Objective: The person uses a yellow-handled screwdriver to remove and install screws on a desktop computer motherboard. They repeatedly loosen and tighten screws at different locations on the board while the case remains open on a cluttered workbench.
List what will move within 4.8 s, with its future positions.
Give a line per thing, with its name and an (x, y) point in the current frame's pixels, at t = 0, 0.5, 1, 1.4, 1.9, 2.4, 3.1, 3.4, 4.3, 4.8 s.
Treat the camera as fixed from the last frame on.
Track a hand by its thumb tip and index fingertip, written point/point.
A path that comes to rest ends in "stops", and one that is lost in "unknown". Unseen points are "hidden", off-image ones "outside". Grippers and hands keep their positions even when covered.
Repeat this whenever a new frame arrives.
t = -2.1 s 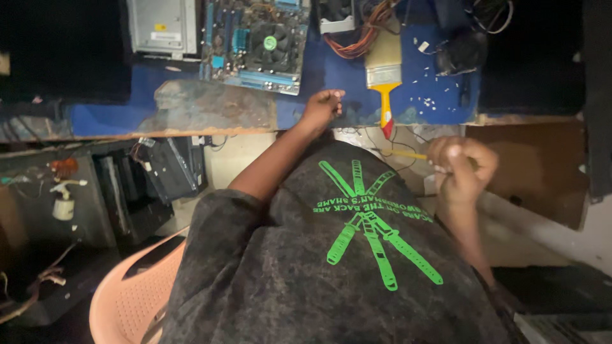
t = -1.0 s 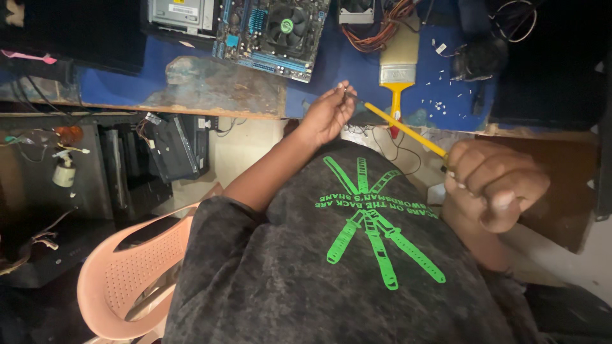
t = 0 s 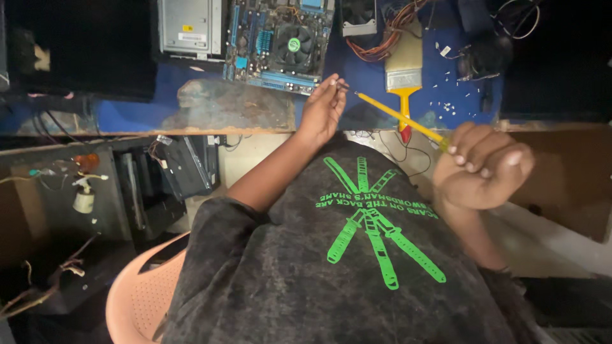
yellow-handled screwdriver: (405, 119) (380, 127) (368, 116) (365, 111) (362, 106) (357, 85) (349, 68) (351, 76) (342, 60) (384, 50)
left hand: (333, 82)/(338, 75) (339, 85)/(346, 87) (343, 85)/(344, 80) (345, 87)/(347, 80) (345, 89)/(346, 85) (330, 89)/(334, 80) (332, 85)/(341, 71) (333, 75)/(336, 66) (340, 79)/(355, 54) (364, 69)/(378, 39)
right hand: (521, 153)/(492, 171) (433, 170)/(424, 180) (396, 154)/(398, 165) (392, 148)/(396, 161) (391, 137)/(396, 151) (380, 97)/(397, 115) (370, 51)/(381, 78) (370, 72)/(380, 93) (357, 57)/(354, 49) (348, 32)/(389, 30)

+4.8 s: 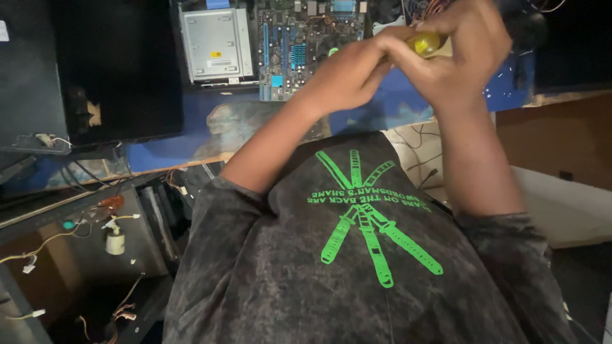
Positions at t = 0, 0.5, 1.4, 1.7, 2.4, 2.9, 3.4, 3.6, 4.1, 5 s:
yellow-handled screwdriver: (417, 45) (400, 46) (411, 36) (411, 42) (412, 50) (415, 52) (406, 47) (407, 47) (398, 54) (378, 62)
left hand: (390, 66)/(404, 34) (403, 68)/(415, 31) (403, 57)/(416, 16) (405, 63)/(415, 15) (408, 73)/(417, 33) (410, 72)/(421, 34) (406, 66)/(414, 29) (401, 76)/(414, 30) (400, 79)/(406, 14) (342, 91)/(345, 45)
right hand: (385, 34)/(430, 25) (410, 61)/(416, 26) (378, 82)/(412, 59) (380, 63)/(415, 38) (391, 60)/(429, 36) (391, 55)/(425, 38) (380, 76)/(414, 48) (385, 65)/(418, 42) (397, 67)/(400, 41) (387, 14)/(391, 54)

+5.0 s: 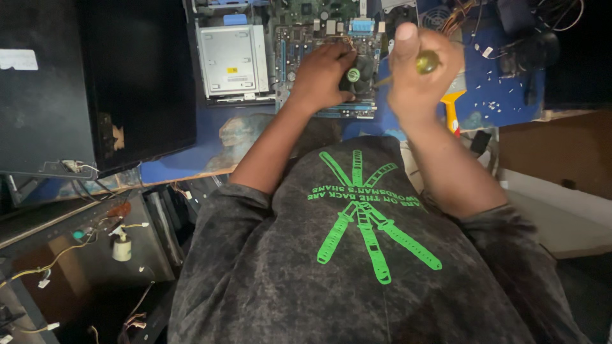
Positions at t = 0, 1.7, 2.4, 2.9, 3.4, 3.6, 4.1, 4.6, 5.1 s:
yellow-handled screwdriver: (392, 77) (414, 155) (417, 165) (419, 164) (445, 156) (446, 152) (438, 146) (435, 143) (381, 141)
blue motherboard with CPU fan: (327, 72) hidden (26, 105) (93, 137) stops
open desktop computer case: (274, 23) (274, 23) (274, 23) (274, 23) (274, 23) (273, 33) (285, 67) (298, 71) (298, 71)
right hand: (404, 33)/(404, 69) (416, 131)/(428, 147) (414, 139)/(423, 155) (419, 141)/(425, 158) (434, 140)/(443, 155) (433, 137)/(441, 151) (429, 132)/(437, 147) (478, 129)/(462, 144) (426, 126)/(421, 116)

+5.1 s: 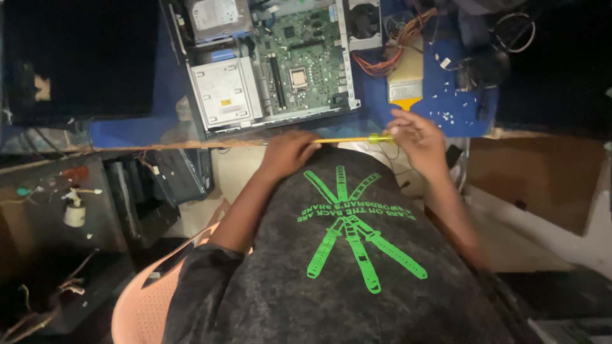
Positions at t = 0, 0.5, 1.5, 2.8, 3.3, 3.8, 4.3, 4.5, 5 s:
yellow-handled screwdriver: (349, 140) (340, 147) (386, 119) (408, 213) (417, 200) (396, 163) (373, 138) (369, 136) (361, 142)
small silver screw: hidden hidden hidden hidden hidden (370, 113) (326, 94) (317, 94) (304, 100)
left hand: (318, 148)/(318, 141) (322, 149)/(330, 134) (289, 139)/(293, 127) (403, 117)/(409, 116) (410, 124)/(411, 118) (365, 117)/(371, 108) (321, 97)/(324, 88) (315, 100)/(317, 91) (300, 104)/(302, 94)
right hand: (393, 130)/(390, 120) (358, 162)/(368, 162) (381, 151)/(390, 145) (393, 234)/(389, 246) (400, 223)/(397, 237) (394, 191)/(396, 202) (388, 165)/(392, 168) (388, 163)/(392, 163) (381, 170)/(389, 169)

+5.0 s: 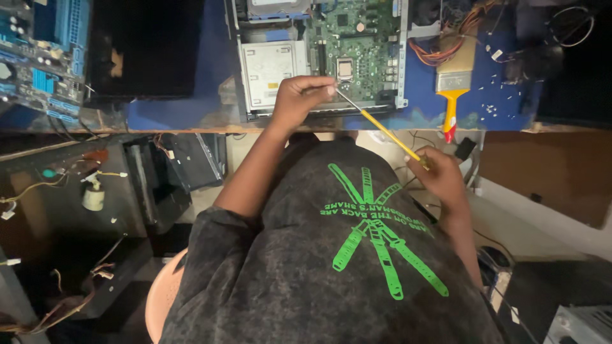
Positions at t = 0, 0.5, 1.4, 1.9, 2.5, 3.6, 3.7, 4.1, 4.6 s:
yellow-handled screwdriver: (386, 132) (384, 141) (416, 133) (368, 85) (349, 87) (349, 86) (348, 87) (341, 100) (339, 95)
small silver screw: (335, 87) (320, 109) hidden hidden hidden hidden hidden hidden hidden
left hand: (330, 91)/(333, 81) (316, 112)/(319, 105) (334, 127)/(338, 124) (320, 106)/(333, 101) (316, 111)/(324, 102) (315, 108)/(324, 99) (315, 108)/(324, 99) (330, 119)/(329, 93) (340, 112)/(340, 82)
right hand: (406, 161)/(413, 159) (414, 166)/(421, 156) (485, 156)/(479, 134) (376, 99)/(371, 60) (353, 96)/(347, 62) (351, 97)/(345, 63) (350, 98)/(343, 65) (328, 115)/(350, 95) (329, 104)/(336, 85)

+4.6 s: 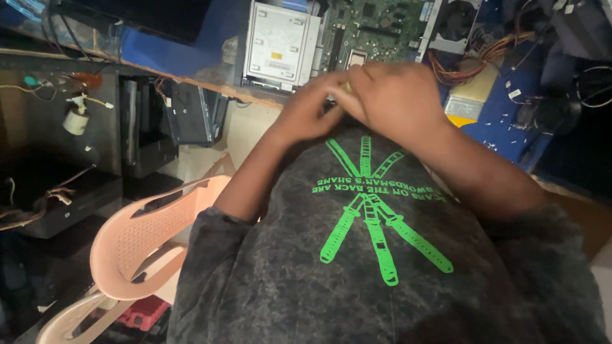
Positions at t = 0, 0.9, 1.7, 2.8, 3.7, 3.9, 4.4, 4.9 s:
yellow-handled screwdriver: (345, 89) (349, 93) (342, 96) (395, 171) (376, 225) (377, 227) (397, 184) (393, 151)
small silver screw: hidden hidden hidden hidden hidden hidden (414, 100) (378, 58)
left hand: (343, 107)/(352, 76) (350, 104)/(358, 81) (341, 100)/(346, 81) (362, 146)/(369, 140) (439, 130)/(443, 131) (438, 130)/(442, 130) (410, 99)/(416, 100) (361, 60)/(370, 55)
right hand: (331, 94)/(344, 77) (333, 106)/(350, 85) (347, 105)/(335, 87) (407, 199)/(421, 183) (345, 239)/(337, 249) (348, 238)/(339, 248) (376, 210)/(373, 221) (386, 187)/(389, 193)

